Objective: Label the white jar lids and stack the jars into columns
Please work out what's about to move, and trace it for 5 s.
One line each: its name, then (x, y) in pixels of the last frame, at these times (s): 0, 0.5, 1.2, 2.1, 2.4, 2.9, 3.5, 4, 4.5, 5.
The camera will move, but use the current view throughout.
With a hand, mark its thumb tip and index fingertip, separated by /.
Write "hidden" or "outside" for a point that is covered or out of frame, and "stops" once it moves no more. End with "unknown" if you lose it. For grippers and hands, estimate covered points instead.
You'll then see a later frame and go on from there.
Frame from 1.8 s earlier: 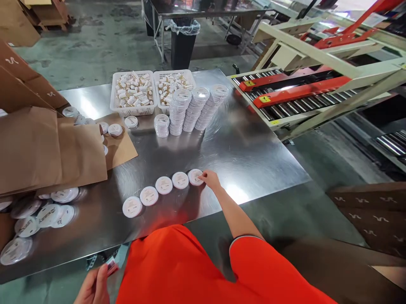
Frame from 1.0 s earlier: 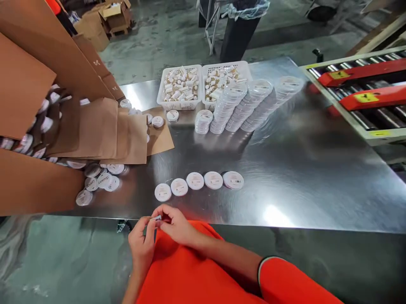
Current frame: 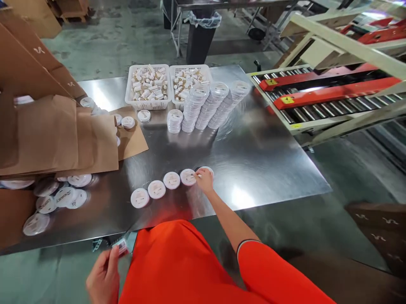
label backing strip: (122, 246) (122, 245) (121, 248) (128, 233) (131, 236) (126, 248) (129, 249) (129, 249) (130, 238) (126, 238)
left hand: (116, 247)/(119, 251) (117, 246)/(120, 250) (117, 248)/(120, 253) (126, 238)/(125, 231) (126, 237)/(131, 239) (119, 249)/(123, 259) (121, 250)/(125, 257) (122, 248)/(126, 257) (121, 239)/(128, 245) (127, 239)/(130, 240)
right hand: (192, 174)/(192, 177) (195, 176)/(195, 178) (195, 176)/(197, 177) (128, 234)/(129, 228) (132, 234)/(134, 234) (176, 180)/(175, 182) (178, 180)/(177, 183) (176, 178)/(181, 179) (146, 209)/(144, 203) (127, 236)/(129, 231)

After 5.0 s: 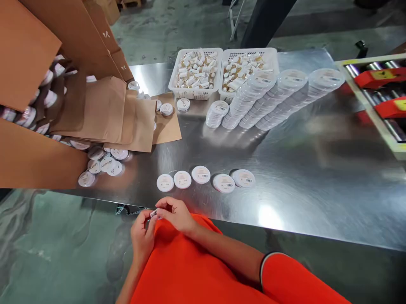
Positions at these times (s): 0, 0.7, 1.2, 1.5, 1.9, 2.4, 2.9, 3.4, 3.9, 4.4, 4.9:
label backing strip: (154, 214) (156, 218) (154, 218) (155, 218) (156, 219) (155, 218) (152, 213) (151, 212) (151, 219) stops
left hand: (155, 215)/(155, 216) (151, 216)/(153, 224) (151, 218)/(153, 224) (151, 218)/(154, 225) (153, 219)/(155, 225) (151, 219)/(154, 224) (151, 216)/(151, 212) (150, 215)/(153, 219) (147, 218)/(151, 227) (145, 222)/(149, 231) (146, 222)/(151, 231)
right hand: (156, 212)/(158, 209) (188, 179)/(187, 181) (188, 180)/(188, 182) (189, 180)/(189, 182) (186, 180)/(189, 182) (190, 177)/(191, 177) (152, 213)/(153, 212) (152, 213)/(156, 214) (167, 185)/(169, 179) (164, 186)/(165, 173) (171, 182)/(171, 184)

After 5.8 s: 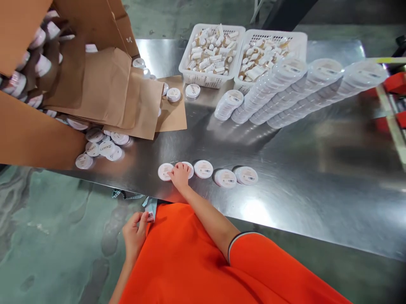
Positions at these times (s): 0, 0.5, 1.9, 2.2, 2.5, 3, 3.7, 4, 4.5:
label backing strip: (150, 211) hidden hidden hidden hidden hidden hidden hidden (142, 203)
left hand: (146, 212)/(149, 220) (164, 193)/(164, 198) (169, 188)/(169, 188) (169, 188)/(169, 187) (168, 188)/(169, 187) (168, 188)/(169, 187) (168, 188)/(169, 187) (168, 189)/(169, 189) (140, 200)/(145, 206)
right hand: (169, 172)/(171, 173) (170, 172)/(171, 172) (173, 172)/(175, 174) (173, 172)/(174, 175) (173, 172)/(174, 175) (172, 173)/(175, 175) (175, 170)/(176, 169) (175, 170)/(176, 168) (166, 183)/(162, 167)

